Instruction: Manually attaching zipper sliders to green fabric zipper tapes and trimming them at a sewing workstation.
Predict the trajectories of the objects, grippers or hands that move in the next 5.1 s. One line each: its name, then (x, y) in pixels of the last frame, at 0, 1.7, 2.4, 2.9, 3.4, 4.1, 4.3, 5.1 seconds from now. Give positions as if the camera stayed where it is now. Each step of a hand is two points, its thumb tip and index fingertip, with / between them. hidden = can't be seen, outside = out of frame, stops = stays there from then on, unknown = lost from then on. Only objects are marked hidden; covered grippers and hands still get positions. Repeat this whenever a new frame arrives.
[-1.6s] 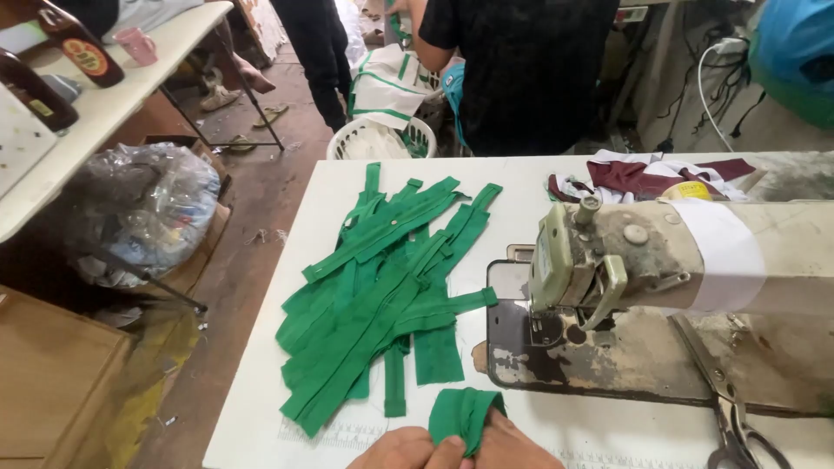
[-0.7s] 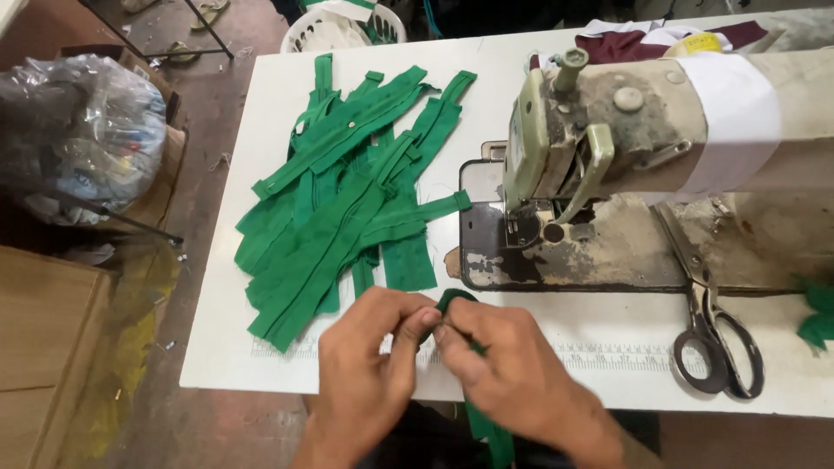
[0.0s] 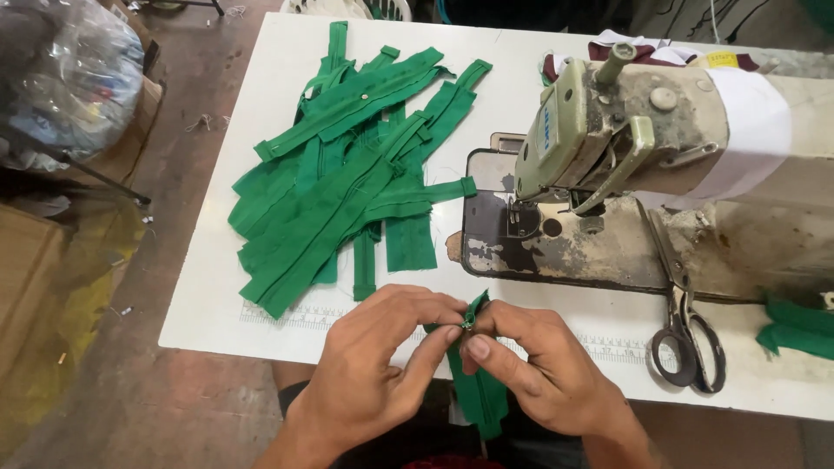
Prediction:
green fabric zipper tape: (474, 370) (461, 318) (462, 314) (459, 325) (455, 337) (472, 386) (458, 386) (468, 363)
left hand: (454, 330)/(456, 322) (449, 338)/(454, 326) (449, 329)/(448, 337) unknown

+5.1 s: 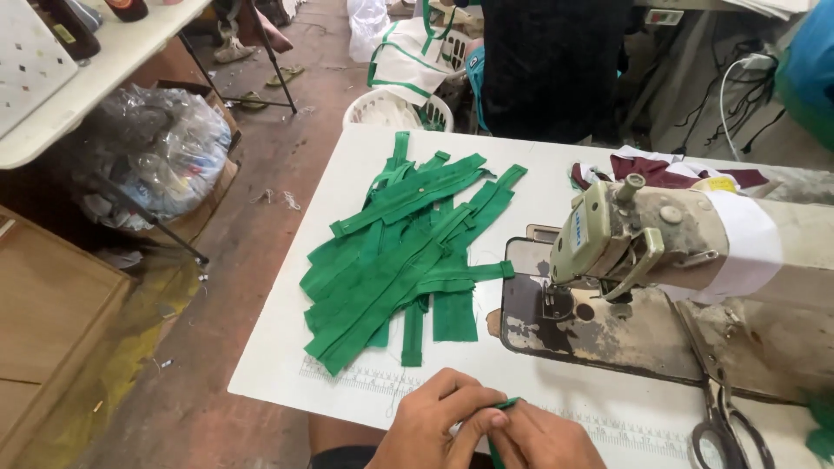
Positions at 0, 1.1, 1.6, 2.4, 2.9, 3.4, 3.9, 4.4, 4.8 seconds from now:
green fabric zipper tape: (500, 430) (480, 396) (491, 409) (514, 435) (512, 435) (508, 436) (501, 424) (516, 434) (533, 428)
left hand: (497, 407)/(504, 397) (493, 421)/(488, 426) unknown
right hand: (489, 422)/(489, 414) (482, 427)/(486, 434) unknown

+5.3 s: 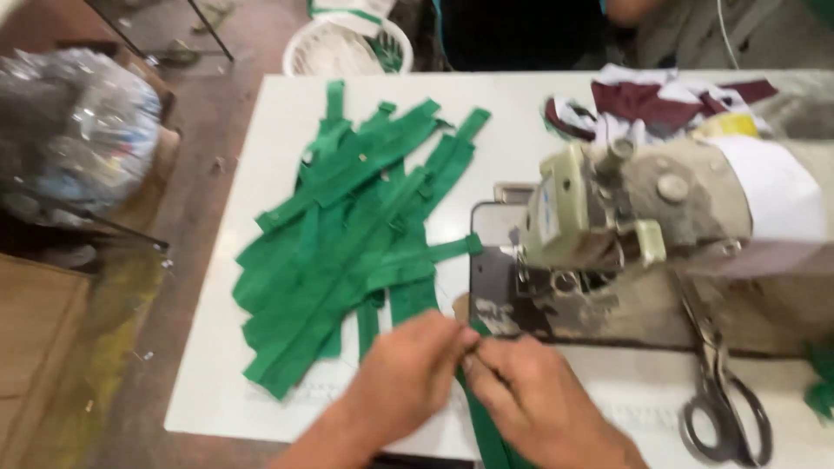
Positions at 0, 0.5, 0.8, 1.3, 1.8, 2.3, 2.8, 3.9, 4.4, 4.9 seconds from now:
green fabric zipper tape: (477, 404) (480, 441) (486, 458) (469, 465) outside outside outside (492, 420) (477, 430) (465, 438)
left hand: (468, 345)/(458, 358) (504, 446)/(510, 377) (477, 422)/(500, 404) (484, 455)/(490, 435) (482, 450)/(488, 460) outside/(484, 467) outside (485, 433)/(489, 428) unknown
right hand: (471, 366)/(492, 387) (503, 420)/(505, 438) (522, 435)/(526, 394) (513, 447)/(513, 434) (513, 462)/(509, 455) outside/(512, 464) outside (490, 432)/(469, 445) unknown

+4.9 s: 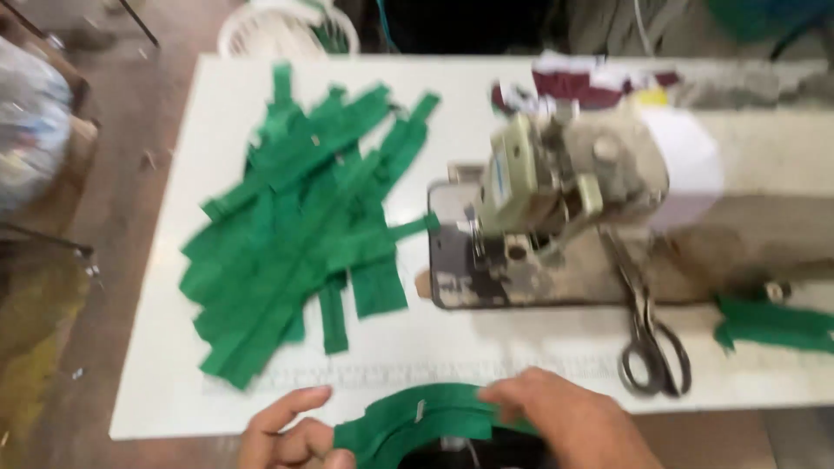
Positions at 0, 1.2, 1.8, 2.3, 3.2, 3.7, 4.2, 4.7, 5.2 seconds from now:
green fabric zipper tape: (424, 414) (478, 391) (464, 353) (466, 358) (468, 358) (476, 361) (476, 352) (474, 351) (472, 362)
left hand: outside/(338, 411) (483, 330)/(476, 335) (484, 335)/(469, 306) (483, 336)/(459, 318) (485, 347)/(457, 304) (492, 346)/(462, 303) (493, 340)/(468, 291) stops
right hand: (487, 465)/(468, 415) (493, 332)/(491, 319) (502, 272)/(486, 267) (515, 288)/(498, 266) (531, 286)/(481, 264) (530, 291)/(477, 264) (556, 228)/(490, 240) (558, 232)/(494, 241) (577, 261)/(600, 274)

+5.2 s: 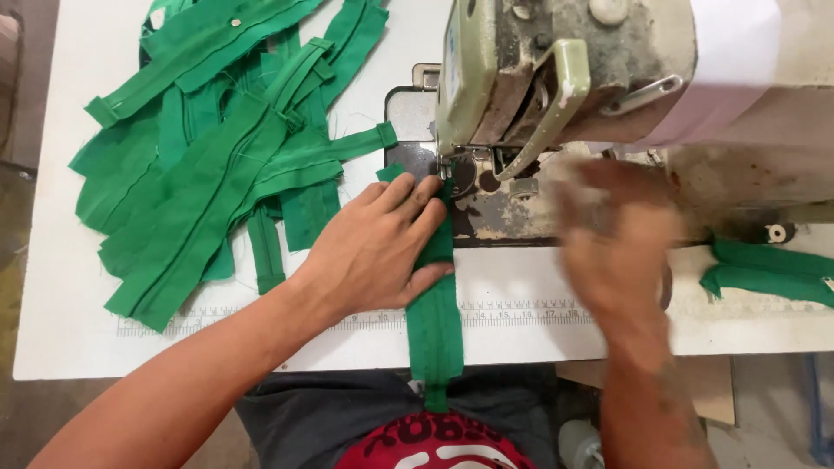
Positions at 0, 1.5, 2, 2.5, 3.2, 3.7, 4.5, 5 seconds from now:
green fabric zipper tape: (433, 294) (445, 283) (404, 233) (424, 264) (458, 318) (458, 325) (401, 276) (390, 331)
black-handled metal scissors: (632, 219) (632, 219) (632, 219) (632, 219) (581, 360) (505, 357) (609, 374) (629, 201)
left hand: (453, 273)/(431, 211) (456, 250)/(437, 187) (430, 245)/(432, 235) unknown

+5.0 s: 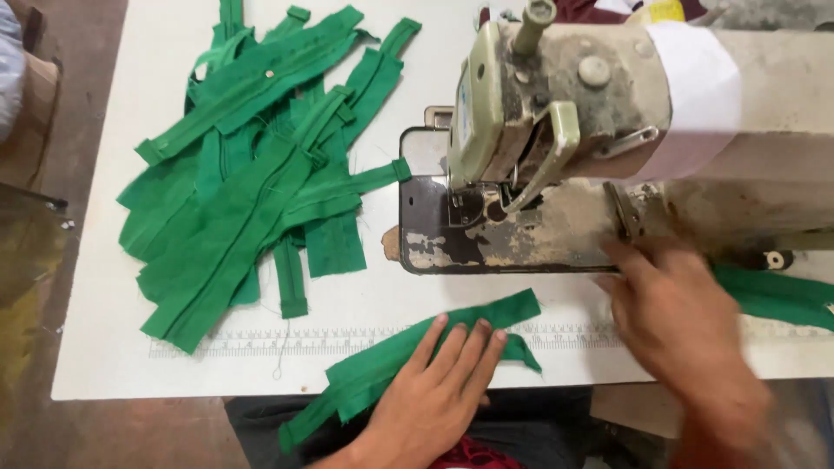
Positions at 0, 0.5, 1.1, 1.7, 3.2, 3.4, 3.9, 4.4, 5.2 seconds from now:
green fabric zipper tape: (410, 352) (390, 317) (364, 275) stops
black-handled metal scissors: (632, 228) (641, 253) stops
right hand: (591, 280)/(599, 252) (473, 224)/(467, 215) (499, 203)/(533, 176) (481, 223)/(466, 208) (488, 229)/(473, 220) (484, 226)/(470, 210) (487, 221)/(469, 205) (469, 227)/(478, 208) (482, 308)/(455, 291)

